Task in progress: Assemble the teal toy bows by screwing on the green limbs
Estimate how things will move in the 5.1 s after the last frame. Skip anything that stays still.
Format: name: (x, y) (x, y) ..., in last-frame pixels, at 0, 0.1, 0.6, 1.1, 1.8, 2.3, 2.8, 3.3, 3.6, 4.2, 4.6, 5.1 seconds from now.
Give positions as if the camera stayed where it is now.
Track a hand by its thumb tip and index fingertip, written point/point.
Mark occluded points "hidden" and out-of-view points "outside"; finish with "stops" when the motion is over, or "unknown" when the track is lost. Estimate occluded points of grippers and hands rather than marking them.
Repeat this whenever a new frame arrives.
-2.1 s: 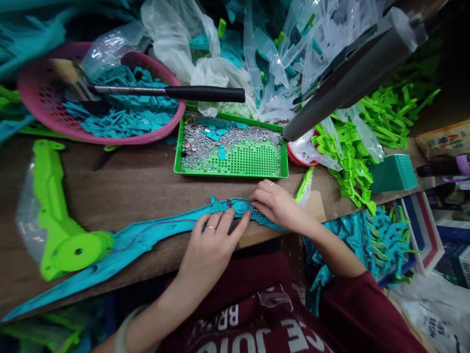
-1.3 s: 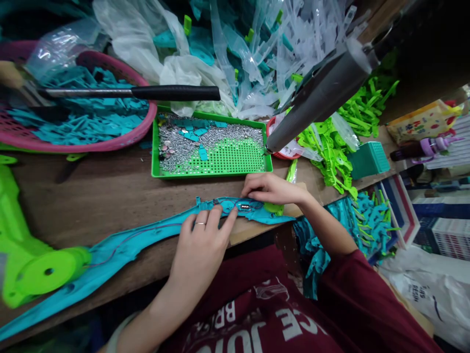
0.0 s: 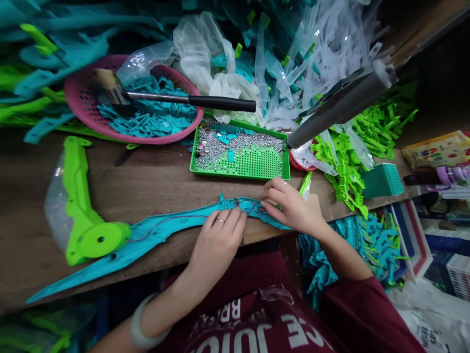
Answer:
teal bow body with green limbs: (206, 215) (206, 215) (210, 214) (210, 213) (208, 213) (209, 213) (208, 214) (206, 214) (207, 212) (206, 214) (203, 214) (193, 216)
left hand: (241, 225)/(246, 213) (241, 225)/(247, 213) (246, 225)/(251, 211) (245, 225)/(253, 210) (243, 225)/(249, 211) (244, 224)/(250, 211) (247, 224)/(247, 213) (242, 218)/(242, 216) (247, 221)/(241, 218) (247, 220)/(241, 221) (247, 219)/(239, 219) (240, 210)/(239, 213)
right hand: (262, 204)/(262, 207) (269, 206)/(266, 207) (271, 204)/(268, 205) (269, 205)/(266, 209) (269, 208)/(262, 210) (257, 209)/(256, 210) (258, 211)/(251, 209) (266, 209)/(257, 204) (294, 211)/(286, 208) (253, 208)/(254, 209) (246, 204)/(247, 206) (247, 203)/(249, 208)

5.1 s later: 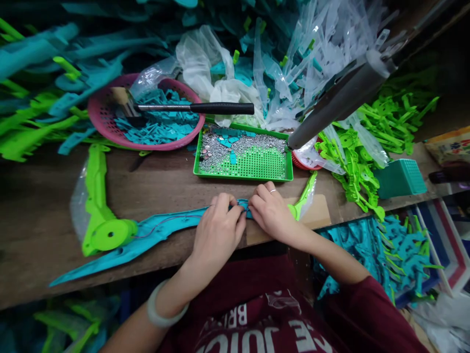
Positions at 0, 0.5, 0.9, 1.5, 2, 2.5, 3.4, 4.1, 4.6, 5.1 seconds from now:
teal bow body with green limbs: (197, 217) (196, 217) (191, 218) (192, 218) (190, 219) stops
right hand: (249, 205)/(251, 209) (249, 204)/(250, 210) (251, 204)/(249, 209) (251, 205)/(249, 211) (251, 207)/(249, 211) (249, 207)/(250, 215) (250, 208)/(251, 215) (250, 213)/(248, 216) stops

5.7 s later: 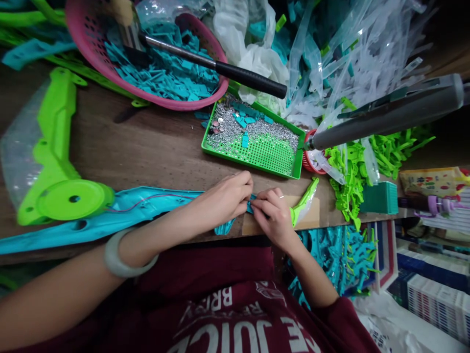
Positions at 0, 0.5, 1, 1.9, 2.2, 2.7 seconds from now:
teal bow body with green limbs: (184, 200) (187, 199) (228, 203) (198, 204) (194, 203) (192, 202)
left hand: (247, 201)/(244, 206) (248, 201)/(242, 207) (241, 217)/(249, 208) (233, 229)/(245, 215) (231, 227)/(238, 216) (230, 226)/(237, 216)
right hand: (253, 205)/(247, 206) (281, 204)/(275, 203) (280, 221)/(275, 214) (241, 196)/(240, 199) stops

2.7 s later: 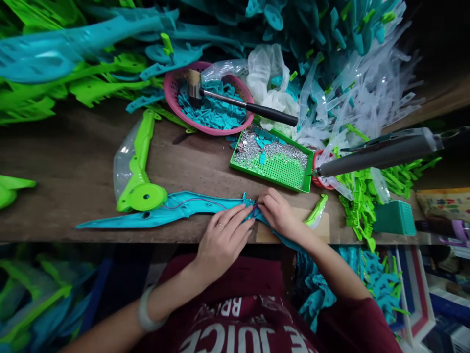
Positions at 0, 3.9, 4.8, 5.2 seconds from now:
teal bow body with green limbs: (219, 206) (208, 209) (208, 209) (226, 205)
teal bow cover shell: hidden (214, 278) (219, 214) (247, 206)
right hand: (259, 206)/(255, 208) (282, 270)/(254, 266) (265, 225)/(259, 196) (289, 238)/(288, 208)

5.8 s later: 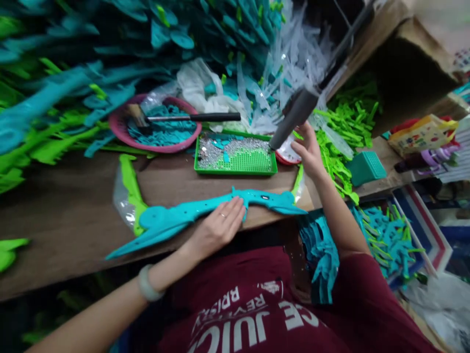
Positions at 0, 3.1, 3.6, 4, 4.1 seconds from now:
teal bow body with green limbs: (208, 209) (235, 203) (218, 214) stops
teal bow cover shell: (219, 202) (232, 200) (227, 207) stops
gray electric screwdriver: (295, 116) hidden (322, 125) (294, 117) (285, 116)
left hand: (236, 220)/(247, 208) (242, 223)/(242, 204) (250, 171)/(253, 168) (239, 158)/(242, 153) (235, 153)/(236, 152)

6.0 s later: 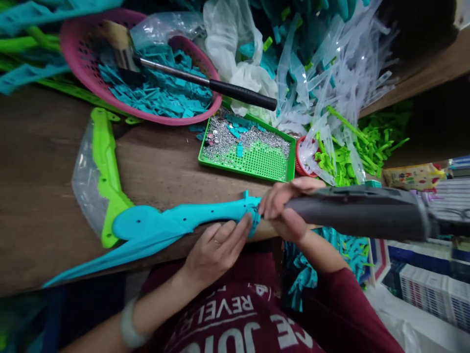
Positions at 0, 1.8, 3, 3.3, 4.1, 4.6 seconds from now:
teal bow body with green limbs: (217, 216) (208, 222) (223, 220) (223, 220) (241, 213) (222, 221)
teal bow cover shell: (229, 210) (220, 217) (236, 215) (236, 215) (246, 209) (231, 215)
gray electric screwdriver: (352, 212) (282, 223) (398, 179) (355, 135) (325, 124) (311, 116)
left hand: (241, 238)/(254, 228) (240, 241)/(249, 236) (244, 150)/(249, 156) (259, 155)/(261, 160) (254, 205)/(252, 203) (281, 212)/(278, 216)
right hand: (281, 222)/(297, 194) (240, 223)/(241, 206) (350, 179)/(352, 169) (324, 136)/(323, 134) (296, 126)/(300, 123) (286, 126)/(291, 122)

